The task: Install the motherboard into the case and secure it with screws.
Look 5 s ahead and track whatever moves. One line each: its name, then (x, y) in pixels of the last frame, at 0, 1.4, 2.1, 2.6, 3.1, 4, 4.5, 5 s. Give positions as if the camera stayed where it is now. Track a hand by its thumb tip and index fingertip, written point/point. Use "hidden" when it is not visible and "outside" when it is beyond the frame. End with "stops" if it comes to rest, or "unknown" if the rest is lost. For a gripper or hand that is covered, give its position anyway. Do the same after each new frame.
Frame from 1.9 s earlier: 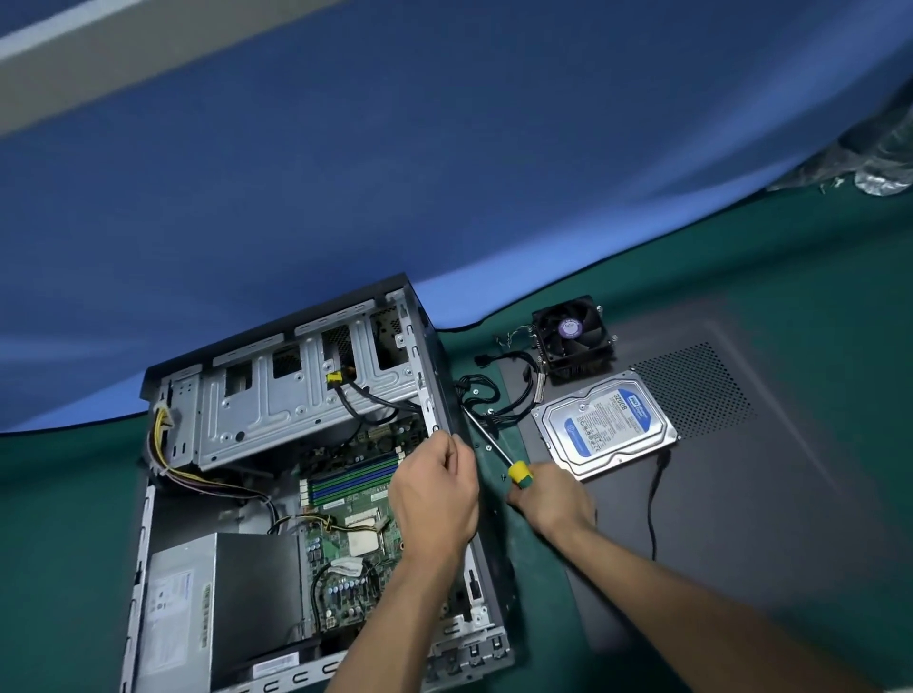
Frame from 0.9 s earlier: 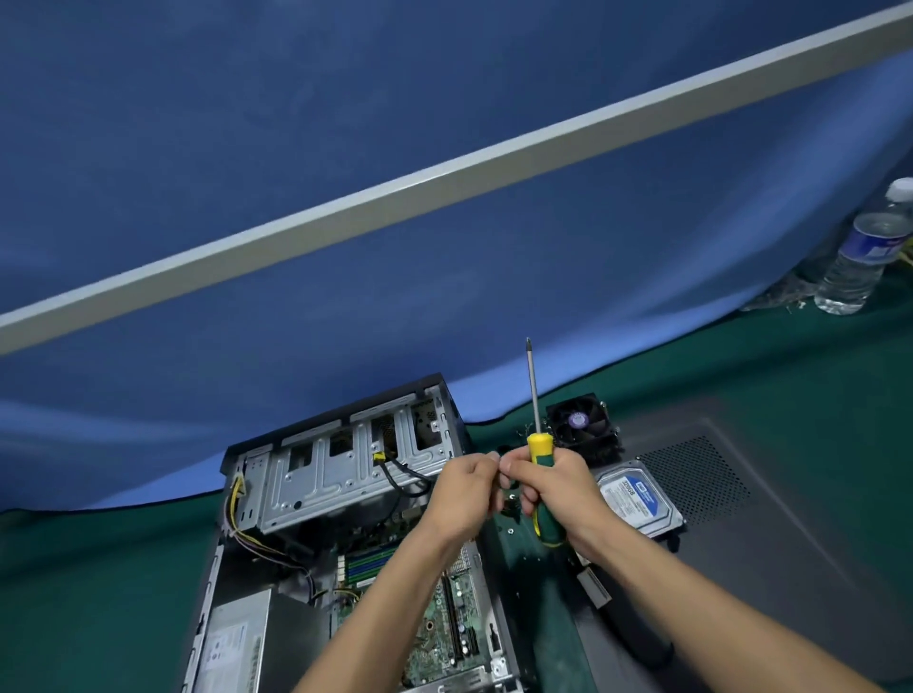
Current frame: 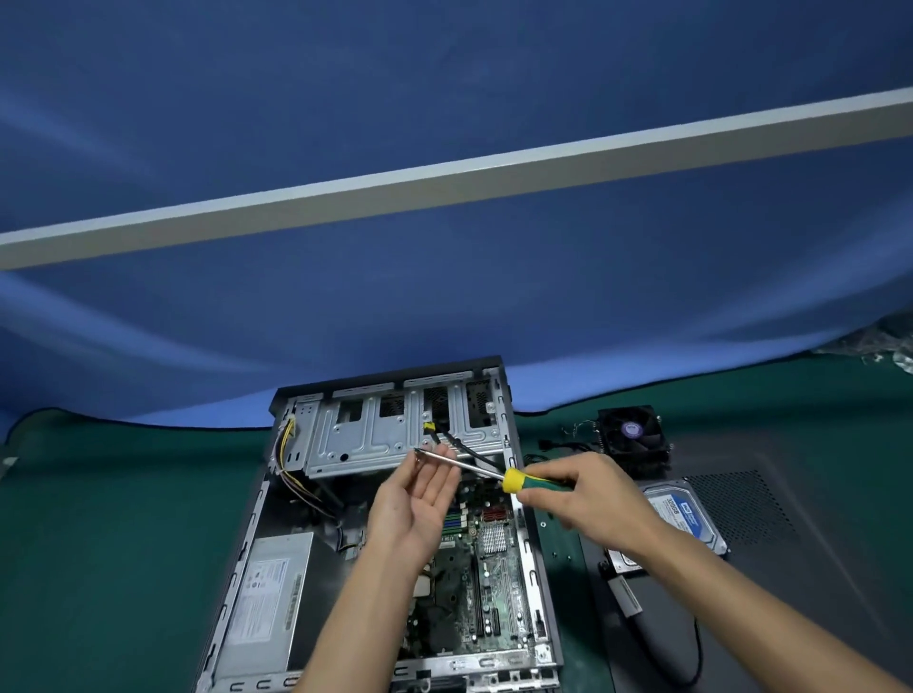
green and yellow screwdriver: (514, 481) (449, 515) (453, 514) (484, 584) (477, 599) (459, 609) (464, 610) (472, 612)
small metal screw: (418, 451) (382, 513) (405, 538) (423, 590) (442, 649) (436, 649) (440, 650) (444, 652)
left hand: (422, 450)/(442, 449) (401, 508)/(417, 504) (423, 537)/(449, 552) (447, 540)/(430, 564) (453, 552)/(436, 574) (454, 549)/(439, 569) (455, 550)/(439, 570) (455, 542)/(442, 563)
right hand: (511, 490)/(508, 471) (459, 517)/(461, 508) (468, 500)/(472, 491) (488, 558)/(492, 546) (477, 575)/(484, 562) (438, 575)/(462, 554) (447, 568)/(470, 555) (462, 584)/(479, 550)

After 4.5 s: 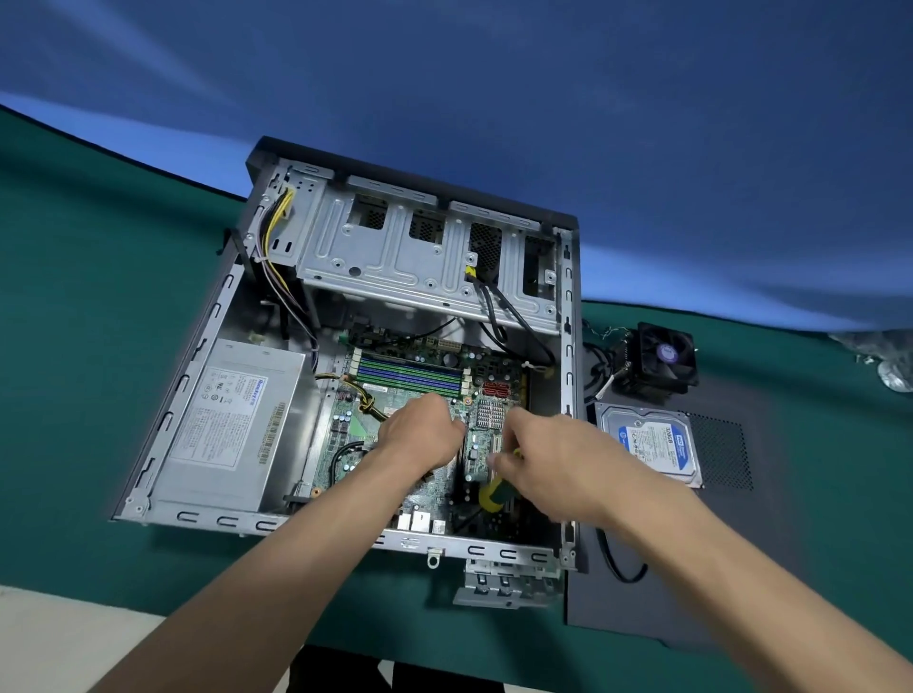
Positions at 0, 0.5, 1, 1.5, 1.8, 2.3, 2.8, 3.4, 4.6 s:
right hand: (482, 449)/(506, 441) (495, 471)/(512, 436) (493, 476)/(507, 442) (493, 452)/(511, 446) (485, 466)/(498, 435) (490, 472)/(505, 441) (501, 429)/(524, 439) (486, 472)/(493, 436) (482, 454)/(515, 473)

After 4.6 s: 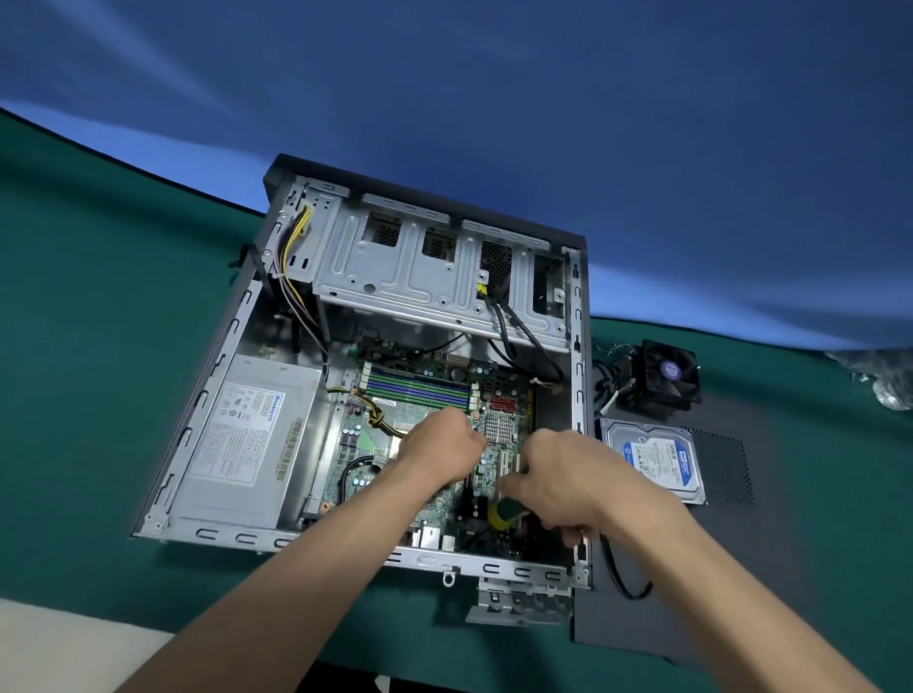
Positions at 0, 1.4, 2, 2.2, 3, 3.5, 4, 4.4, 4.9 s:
green and yellow screwdriver: (501, 514) (665, 474) (577, 465) (566, 454) (669, 468) (767, 457) (672, 423) (578, 374) (536, 407)
small metal screw: hidden hidden hidden hidden hidden (730, 427) (575, 371) (446, 324) (414, 342)
left hand: (478, 431)/(465, 452) (595, 417)/(598, 449) (587, 427)/(604, 456) (580, 428)/(601, 457) (638, 434)/(631, 441) (737, 441)/(739, 427) (600, 376)/(620, 384) (447, 321)/(463, 326) (417, 334)/(433, 336)
right hand: (495, 471)/(528, 491) (647, 491)/(666, 501) (564, 462)/(560, 466) (559, 458)/(560, 460) (621, 454)/(629, 459) (710, 419)/(722, 430) (618, 398)/(625, 418) (563, 389)/(557, 349) (521, 420)/(531, 395)

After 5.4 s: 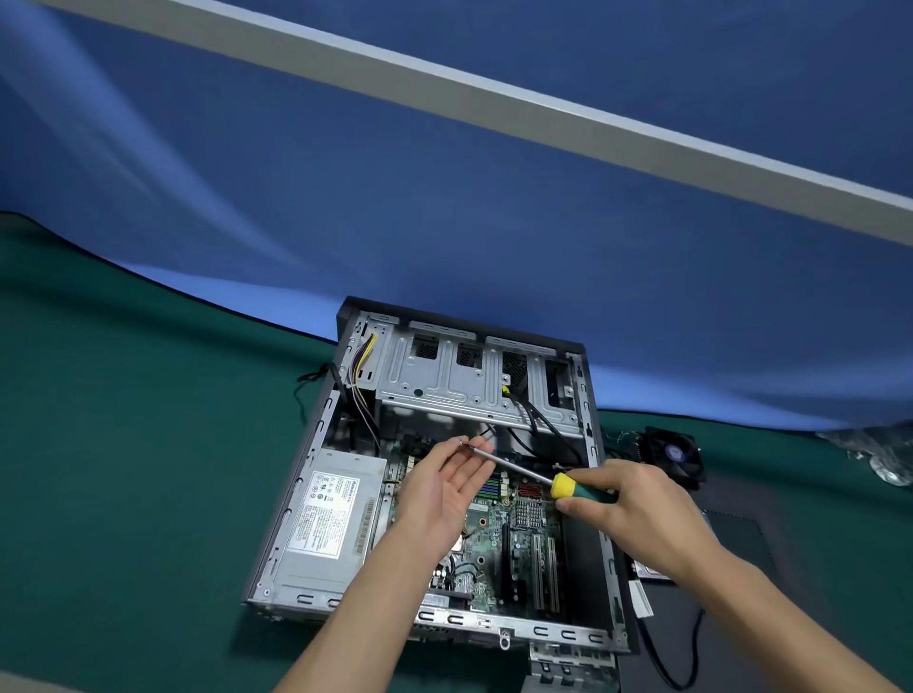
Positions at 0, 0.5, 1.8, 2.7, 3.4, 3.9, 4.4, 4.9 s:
green and yellow screwdriver: (564, 487) (559, 480) (552, 461) (577, 555) (572, 571) (566, 571) (567, 578) (566, 579)
small metal screw: (466, 449) (472, 456) (495, 464) (544, 595) hidden hidden hidden hidden
left hand: (467, 440)/(475, 439) (471, 452)/(482, 451) (491, 469)/(503, 475) (498, 510)/(491, 528) stops
right hand: (552, 493)/(553, 473) (572, 486)/(566, 469) (567, 446)/(583, 450) (573, 524)/(586, 521) (560, 536)/(569, 532) (539, 518)/(566, 516) (547, 528)/(562, 521) (558, 541)/(558, 511)

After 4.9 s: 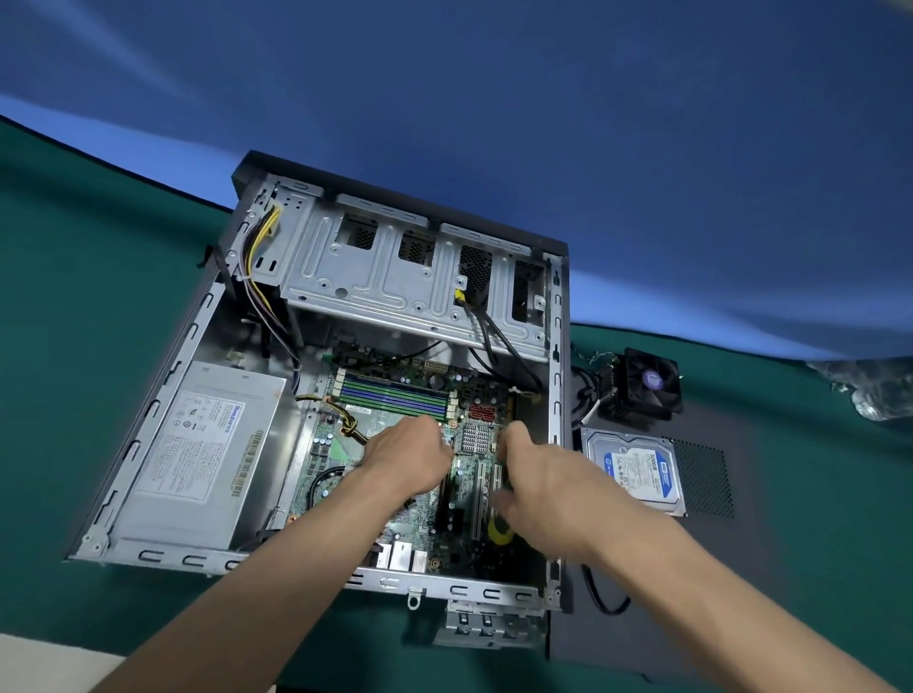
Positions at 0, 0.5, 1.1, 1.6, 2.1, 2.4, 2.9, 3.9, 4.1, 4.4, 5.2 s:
left hand: (443, 439)/(433, 456) (445, 440)/(433, 455) (449, 441)/(436, 460) (449, 442)/(439, 462) (449, 442)/(438, 461) (448, 442)/(439, 460) (449, 442)/(440, 459) (451, 448)/(444, 470) stops
right hand: (497, 487)/(503, 450) (488, 503)/(481, 459) (484, 489)/(496, 451) (486, 493)/(497, 450) (494, 479)/(512, 457) (495, 481)/(505, 464) (503, 476)/(518, 467) (489, 480)/(502, 459) (494, 474)/(499, 462) (496, 468)/(518, 447) (518, 475)/(520, 454)

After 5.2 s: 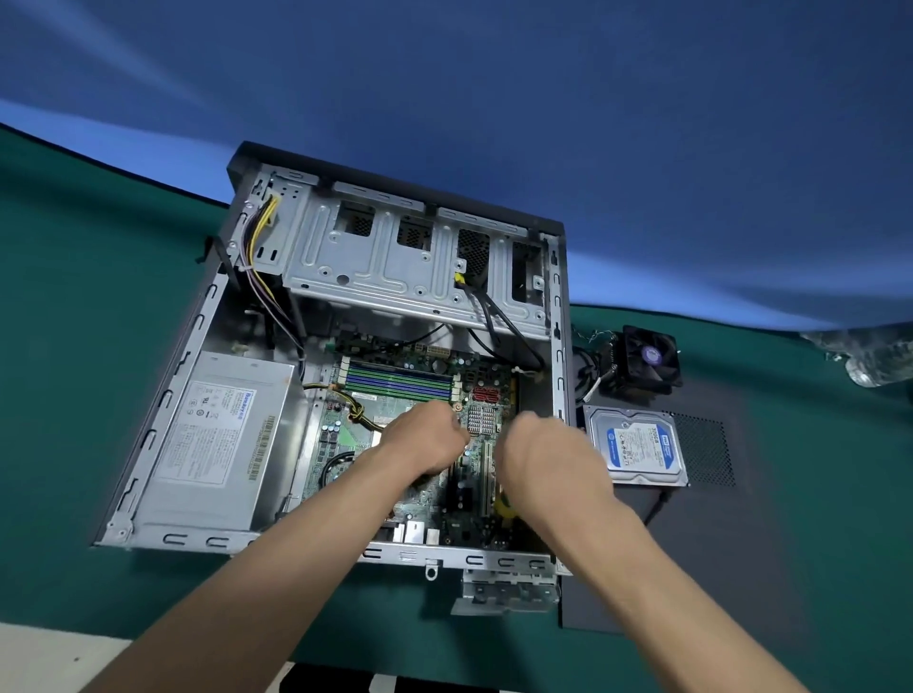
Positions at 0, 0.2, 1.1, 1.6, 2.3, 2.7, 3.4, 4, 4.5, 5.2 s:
green and yellow screwdriver: (505, 506) (511, 502) (546, 472) (567, 454) (592, 457) (537, 462) (595, 449) (714, 410) (708, 344) (636, 366)
small metal screw: hidden hidden hidden hidden hidden hidden hidden (688, 391) (653, 324) (507, 277)
left hand: (458, 429)/(452, 447) (460, 432)/(449, 454) (432, 418)/(433, 440) (442, 404)/(460, 419) (569, 436)/(593, 464) (565, 429)/(588, 461) (582, 421)/(589, 459) (698, 402)/(693, 379) (640, 321)/(661, 334) (484, 265)/(520, 275)
right hand: (525, 448)/(526, 429) (500, 466)/(506, 430) (485, 483)/(494, 480) (591, 415)/(616, 461) (565, 473)/(583, 485) (528, 471)/(522, 482) (560, 456)/(561, 458) (659, 390)/(683, 407) (669, 334)/(654, 349) (629, 380)/(633, 351)

